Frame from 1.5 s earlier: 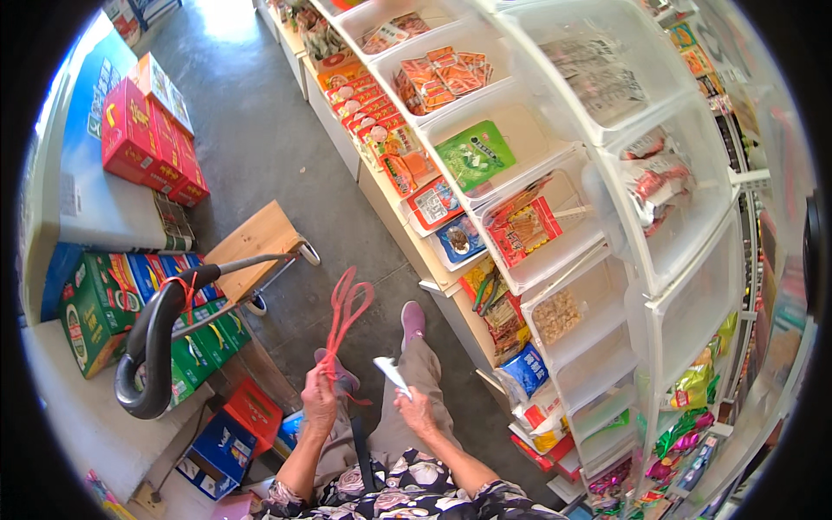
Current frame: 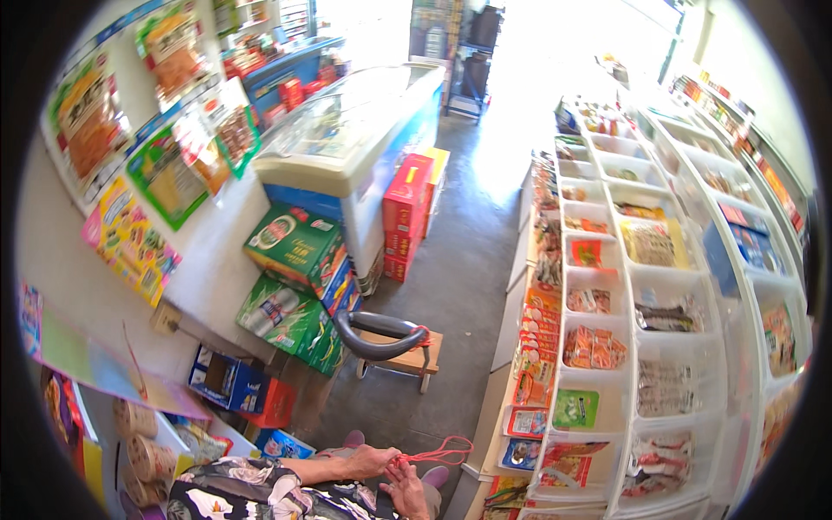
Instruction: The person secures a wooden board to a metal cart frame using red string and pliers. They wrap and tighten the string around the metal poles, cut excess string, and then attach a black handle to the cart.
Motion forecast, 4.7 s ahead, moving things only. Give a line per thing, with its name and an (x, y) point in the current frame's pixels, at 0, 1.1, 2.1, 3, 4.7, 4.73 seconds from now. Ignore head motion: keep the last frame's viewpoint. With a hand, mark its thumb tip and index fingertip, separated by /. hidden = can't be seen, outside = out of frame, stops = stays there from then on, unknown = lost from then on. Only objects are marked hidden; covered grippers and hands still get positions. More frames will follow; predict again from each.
bundle of red string: (429, 455) (430, 425) (362, 445) (304, 398) (298, 215) (299, 215)
left hand: (392, 463)/(400, 455) (327, 415)/(335, 424) (372, 470)/(380, 462) (317, 426)/(321, 431) (309, 234)/(304, 223) (307, 237)/(303, 226)
right hand: (405, 464)/(395, 455) (413, 444)/(413, 437) (379, 478)/(381, 470) (323, 444)/(326, 437) (395, 456)/(401, 457) (395, 455)/(401, 455)

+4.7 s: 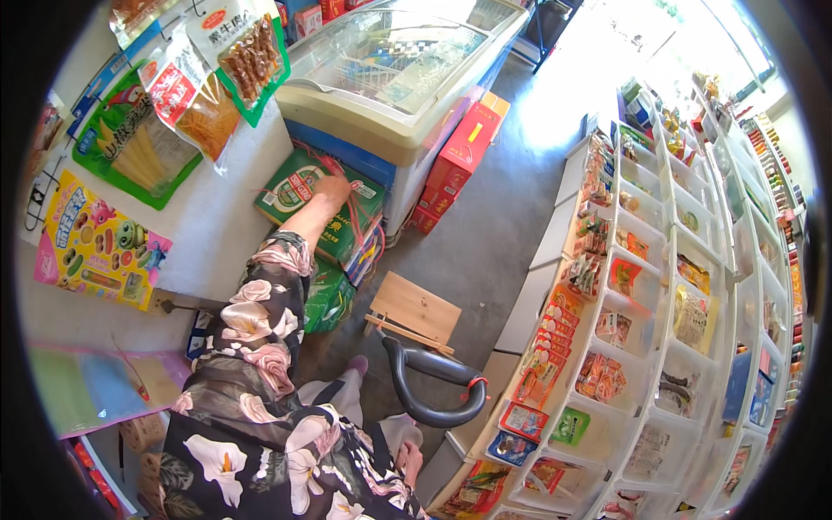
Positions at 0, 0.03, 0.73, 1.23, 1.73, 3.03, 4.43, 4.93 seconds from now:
bundle of red string: (330, 168) (331, 168) (327, 212) (336, 176) stops
thin metal wire: hidden hidden hidden hidden hidden hidden (551, 454) (524, 415)
left hand: (340, 189)/(335, 172) (337, 191)/(333, 175) (331, 186)/(330, 195) (332, 179)/(332, 186) (333, 181)/(331, 188) (357, 367)/(356, 371) (338, 385)/(345, 386) (376, 390)/(379, 394)
right hand: (401, 444)/(405, 442) (402, 444)/(405, 441) (405, 438)/(404, 433) (413, 439)/(414, 435) (416, 439)/(417, 435) (440, 422)/(434, 423) (532, 445)/(537, 443) (501, 444)/(502, 437)

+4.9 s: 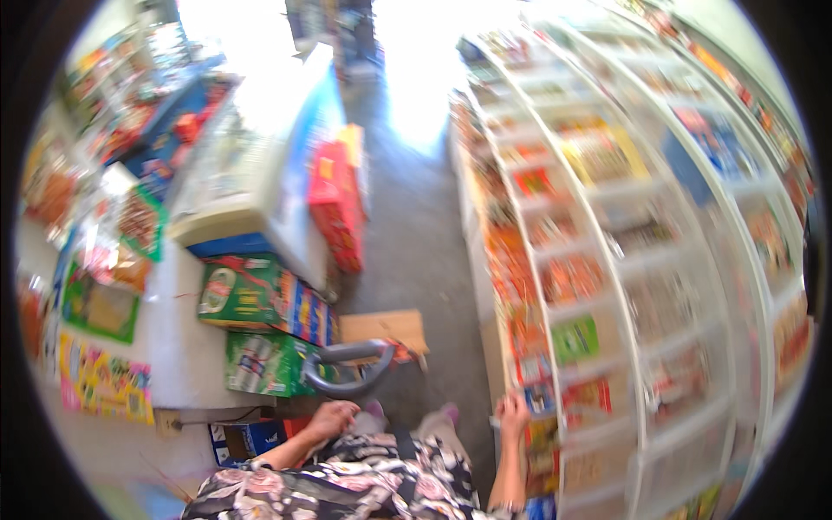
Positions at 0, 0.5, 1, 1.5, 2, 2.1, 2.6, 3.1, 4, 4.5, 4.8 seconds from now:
metal hand cart with black handle and wooden boards: (369, 348) (369, 348) (369, 348) (369, 348) (369, 348) (367, 351) (375, 357) (382, 384) (358, 358) (359, 366) (366, 364)
thin metal wire: (516, 358) (434, 331) (447, 357) (454, 362) (464, 354) (465, 333) (454, 353) (453, 398) (449, 423) (465, 418) (437, 415)
left hand: (351, 407)/(358, 410) (306, 394)/(314, 397) (236, 307)/(241, 310) (246, 318)/(243, 315) (331, 389)/(351, 378) (331, 372)/(351, 364) (321, 379)/(334, 383) (334, 489)/(338, 480) (283, 375)/(287, 377) (260, 336)/(255, 319) (256, 334)/(251, 317)
right hand: (507, 397)/(506, 390) (448, 407)/(446, 400) (447, 415)/(448, 408) (449, 415)/(452, 407) (426, 397)/(428, 383) (429, 397)/(429, 384) (465, 405)/(459, 398) (467, 432)/(461, 426) (448, 461)/(445, 453) (461, 450)/(456, 444) (448, 449)/(442, 446)

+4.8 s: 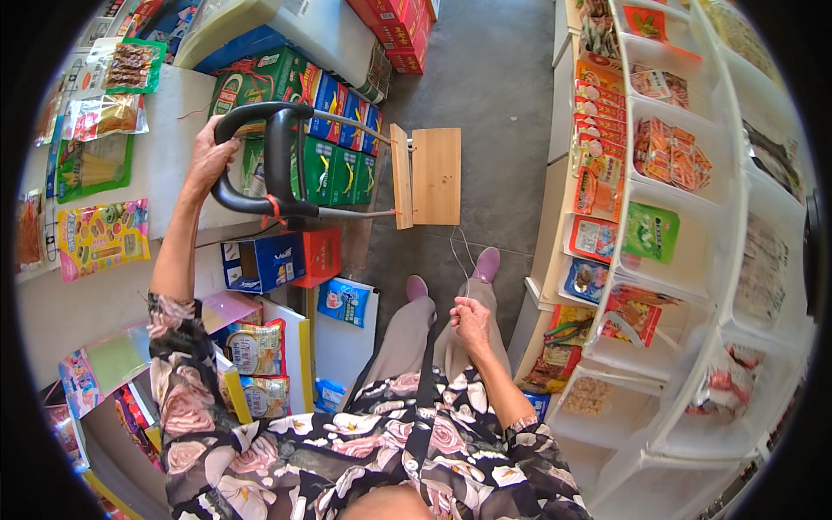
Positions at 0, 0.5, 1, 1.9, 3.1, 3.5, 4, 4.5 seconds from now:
metal hand cart with black handle and wooden boards: (393, 177) (398, 176) (392, 177) (379, 176) (383, 180) (392, 179) (419, 185) (430, 206)
thin metal wire: (463, 260) (472, 263) (463, 247) (471, 265) (491, 281) hidden hidden hidden
left hand: (238, 141)/(236, 121) (228, 147)/(218, 135) (240, 133)/(227, 119) (264, 121)/(261, 115) (221, 145)/(219, 134) (208, 149)/(201, 141) (202, 175)/(198, 169) (254, 309)/(251, 304)
right hand: (462, 307)/(456, 300) (473, 305)/(465, 298) (455, 287)/(450, 279) (484, 304)/(483, 301) (489, 305)/(487, 304) (473, 319)/(474, 319) (461, 325)/(470, 327) (461, 323)/(474, 325)

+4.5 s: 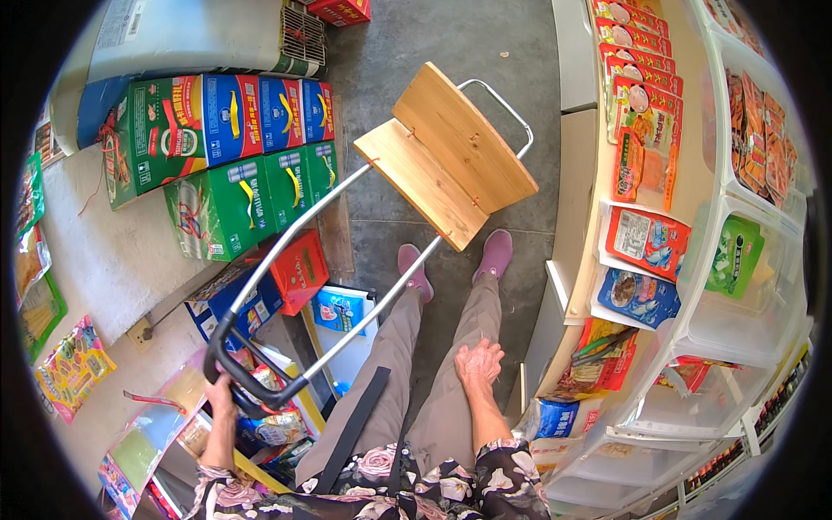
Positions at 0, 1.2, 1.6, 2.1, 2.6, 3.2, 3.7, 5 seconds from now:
metal hand cart with black handle and wooden boards: (413, 192) (407, 193) (406, 211) (407, 247) (429, 182) (446, 38) (384, 162) (395, 175)
left hand: (227, 374)/(224, 368) (244, 413)/(241, 401) (306, 429)/(307, 425) (305, 448)/(346, 452) (347, 399)/(351, 388) (382, 261)/(375, 244) (196, 366)/(200, 338) (266, 496)/(287, 495)
right hand: (465, 349)/(483, 347) (482, 343)/(489, 336) (520, 434)/(531, 420) (409, 503)/(405, 493) (463, 438)/(472, 410) (497, 217)/(500, 178) (529, 349)/(526, 319) (412, 454)/(396, 447)

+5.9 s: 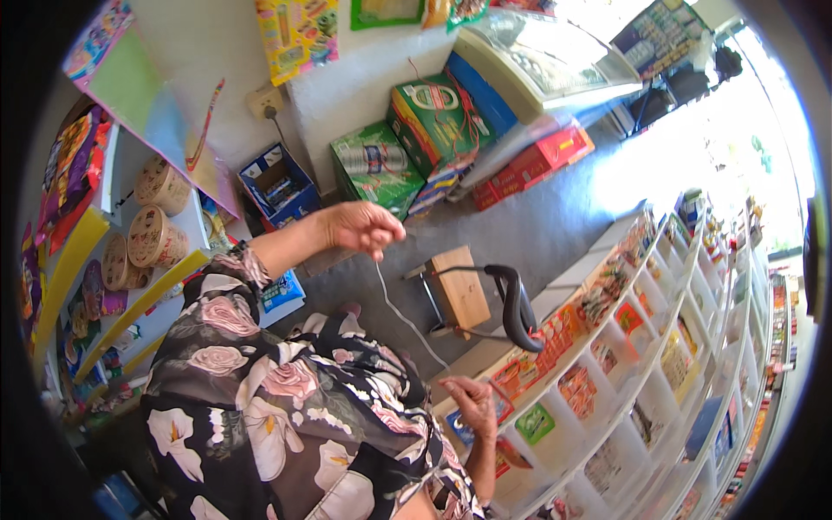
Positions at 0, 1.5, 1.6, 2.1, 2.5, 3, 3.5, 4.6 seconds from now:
thin metal wire: (403, 317) (343, 220) (338, 220) (375, 236) (419, 275) hidden hidden (373, 347)
left hand: (400, 221)/(400, 237) (321, 147)/(317, 143) (315, 142)/(318, 139) (374, 113)/(371, 114) (385, 113)/(389, 124) (340, 294)/(338, 299) (347, 309)/(347, 312) (358, 310)/(361, 314)
right hand: (447, 384)/(442, 381) (372, 321)/(373, 312) (362, 326)/(366, 309) (387, 345)/(390, 325) (419, 357)/(420, 344) (409, 375)/(409, 376) (408, 403)/(406, 403) (411, 392)/(403, 389)

